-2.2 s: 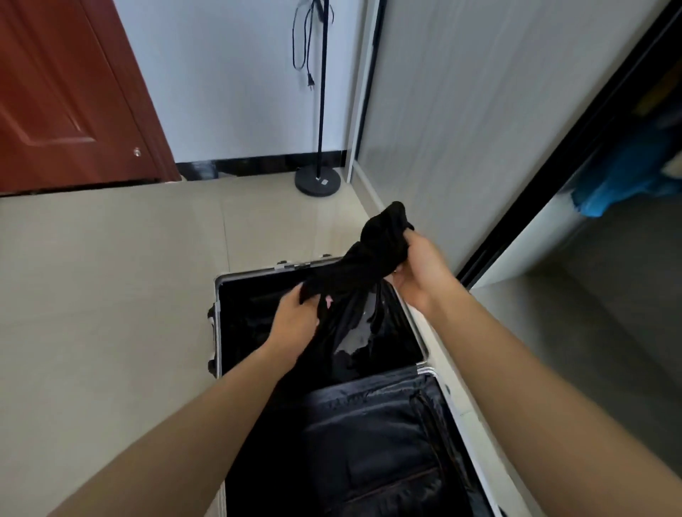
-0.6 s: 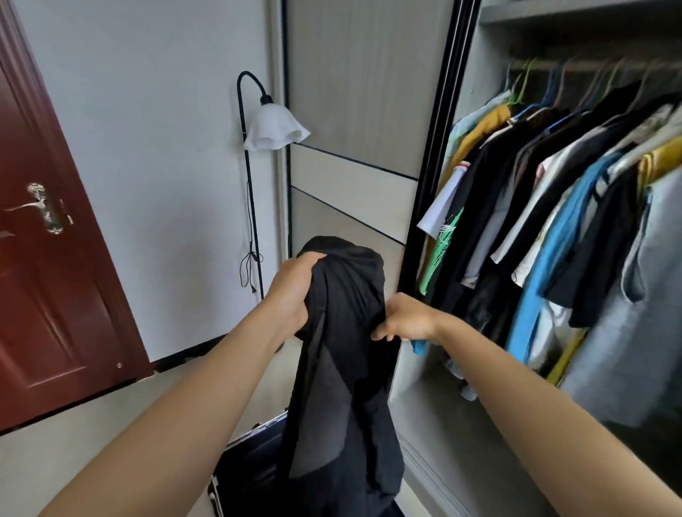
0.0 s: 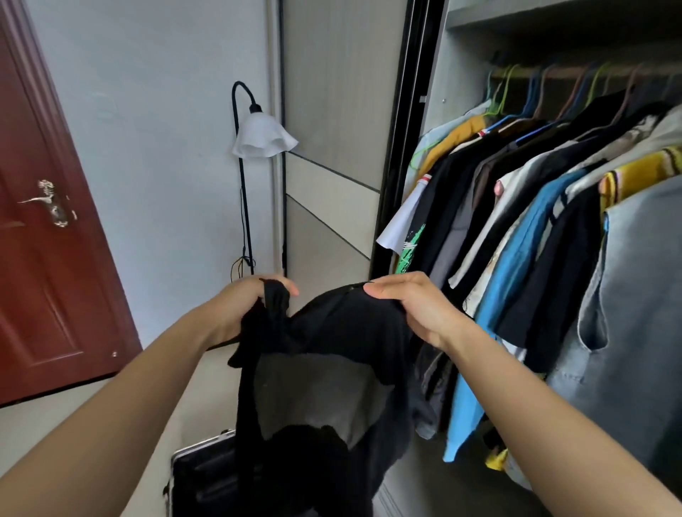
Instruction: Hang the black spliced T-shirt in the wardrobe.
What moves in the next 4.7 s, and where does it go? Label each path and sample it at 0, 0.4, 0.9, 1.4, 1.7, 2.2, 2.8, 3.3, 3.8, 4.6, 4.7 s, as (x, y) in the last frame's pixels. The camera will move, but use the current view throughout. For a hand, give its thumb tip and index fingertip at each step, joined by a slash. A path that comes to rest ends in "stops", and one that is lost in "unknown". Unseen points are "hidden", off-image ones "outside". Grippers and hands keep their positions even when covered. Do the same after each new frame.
black T-shirt with grey panel: (325, 394) (459, 409) (467, 415) (476, 378) (507, 368) (569, 371) (584, 321) (566, 313) (490, 375) (473, 403) (479, 409)
purple clothes hanger: hidden hidden hidden outside outside outside outside outside outside (556, 327) (561, 326)
left hand: (274, 305)/(297, 301) (430, 331)/(420, 337) (451, 326)/(442, 331) (438, 256)/(443, 258) (509, 277)/(480, 281) (538, 235)/(542, 233) (627, 186)/(612, 197) (597, 196)/(592, 206) (529, 274)/(523, 265) (431, 284)/(456, 273) (414, 284)/(444, 276)
right hand: (366, 292)/(358, 293) (422, 291)/(418, 293) (492, 279)/(496, 292) (608, 306)/(595, 298) (616, 256)/(605, 254) outside outside outside outside (554, 326)/(593, 354) (561, 327)/(606, 346)

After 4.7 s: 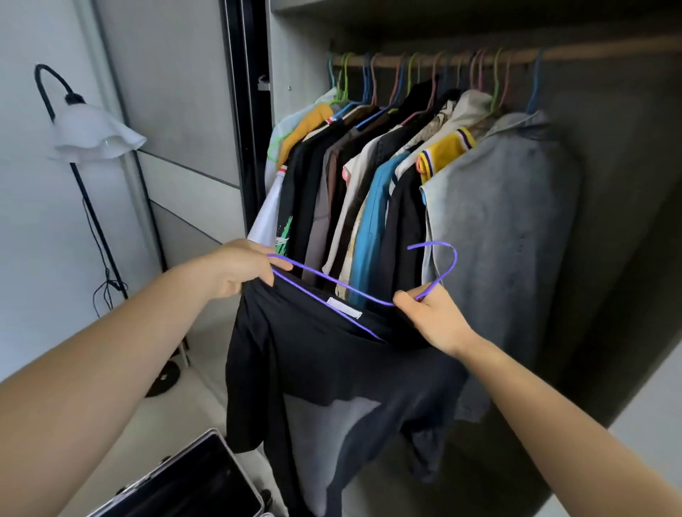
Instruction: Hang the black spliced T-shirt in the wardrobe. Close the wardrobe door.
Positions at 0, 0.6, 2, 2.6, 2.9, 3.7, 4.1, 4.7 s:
black T-shirt with grey panel: (336, 394) (355, 399) (385, 384) (504, 364) (491, 309) (498, 271) (508, 258) (508, 258)
purple clothes hanger: (382, 302) (380, 292) (365, 240) (515, 158) (592, 115) (549, 117) (550, 124) (550, 124)
grey sliding wardrobe door: (189, 197) (189, 197) (189, 197) (189, 197) (189, 197) (189, 197) (189, 197) (213, 176)
left hand: (263, 285)/(291, 271) (270, 277)/(290, 269) (332, 250)/(331, 259) (455, 236)/(456, 212) (437, 189)/(443, 148) (448, 176)/(451, 149) (330, 203)/(318, 181) (254, 220)/(248, 218)
right hand: (397, 297)/(428, 308) (383, 281)/(411, 283) (406, 287)/(382, 282) (513, 148)/(510, 164) (514, 126)/(537, 142) (508, 133)/(520, 137) (370, 131)/(375, 107) (272, 205)/(261, 188)

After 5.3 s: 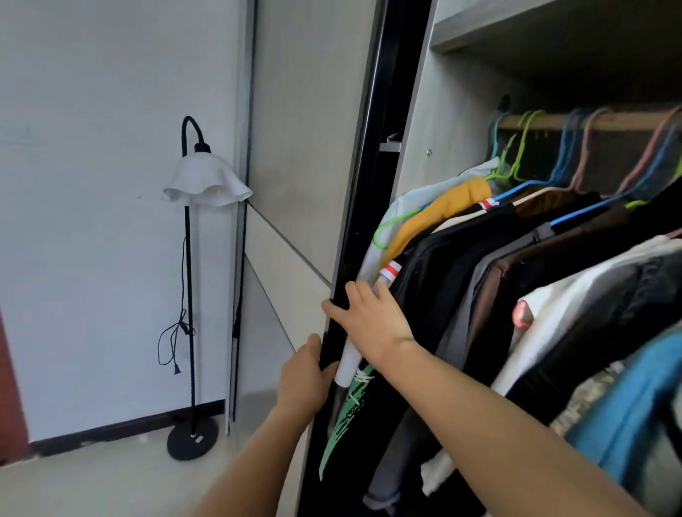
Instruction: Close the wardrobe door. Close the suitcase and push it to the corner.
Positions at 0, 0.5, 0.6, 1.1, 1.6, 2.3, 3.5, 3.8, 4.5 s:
grey sliding wardrobe door: (290, 282) (154, 489) hidden hidden hidden hidden outside stops
left hand: (340, 357)/(320, 362) (389, 450)/(366, 450) (414, 490)/(386, 492) outside unknown
right hand: (357, 319)/(325, 287) (416, 405)/(382, 350) (452, 451)/(412, 382) outside unknown

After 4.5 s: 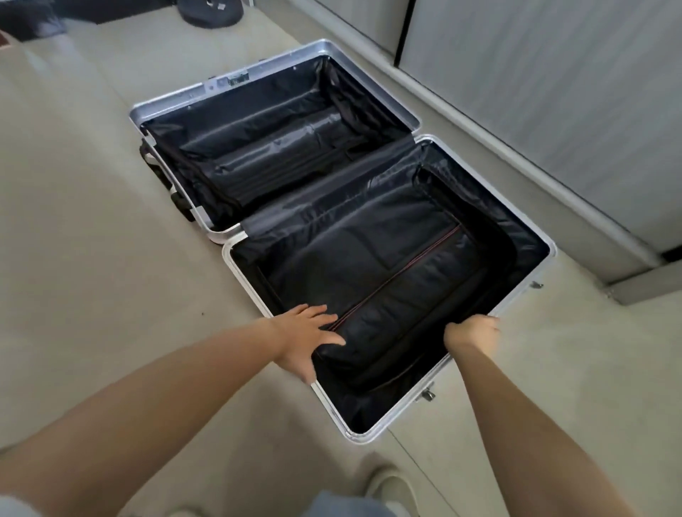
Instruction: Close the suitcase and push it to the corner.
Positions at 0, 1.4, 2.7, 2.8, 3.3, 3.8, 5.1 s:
black hard-shell suitcase: (341, 224) (281, 48) (242, 177) (243, 173) (303, 162) (342, 162) (390, 184)
left hand: (312, 377)/(347, 336) outside (95, 255)/(99, 287) (91, 239)/(93, 263) (254, 272)/(261, 280) (246, 200)/(249, 176) (276, 234)/(275, 241)
right hand: (454, 328)/(492, 329) (166, 3)/outside (229, 273)/(167, 195) (242, 271)/(185, 196) (334, 226)/(305, 191) (301, 186)/(323, 123) (325, 227)/(315, 165)

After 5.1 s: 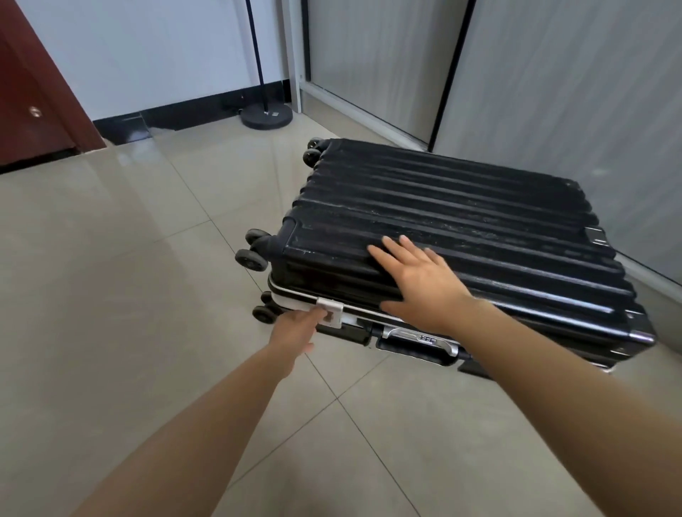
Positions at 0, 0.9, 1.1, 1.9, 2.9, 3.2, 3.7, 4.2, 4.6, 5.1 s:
black hard-shell suitcase: (448, 256) (432, 252) (431, 252) (413, 251) (403, 248) (392, 249) (342, 266) (320, 240) (282, 113) outside
left hand: (323, 307)/(322, 314) (324, 313)/(322, 311) (322, 312)/(319, 313) (466, 321)/(488, 280) (449, 327)/(492, 298) (426, 332)/(462, 302) (367, 290)/(362, 310) (360, 206)/(340, 186) outside/(246, 30) outside
right hand: (379, 300)/(369, 238) (356, 284)/(340, 236) (356, 284)/(337, 237) (564, 341)/(597, 329) (482, 381)/(496, 392) (568, 375)/(558, 385) (475, 319)/(451, 326) (460, 306)/(459, 305) (431, 138)/(417, 142) outside

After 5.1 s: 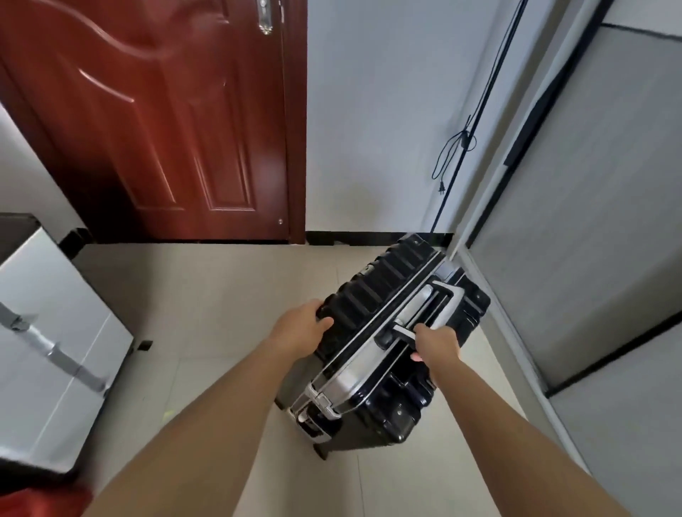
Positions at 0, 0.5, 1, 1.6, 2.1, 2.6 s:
black hard-shell suitcase: (378, 341) (308, 268) (230, 223) (123, 179) (52, 172) outside
left hand: (331, 316)/(328, 306) (261, 296)/(266, 251) (188, 253)/(187, 219) (109, 213)/(86, 189) (59, 196)/(18, 182) (15, 203)/outside
right hand: (424, 330)/(423, 335) (324, 259)/(357, 257) (253, 215)/(258, 208) (127, 180)/(145, 172) (60, 174)/(65, 162) (2, 182)/outside

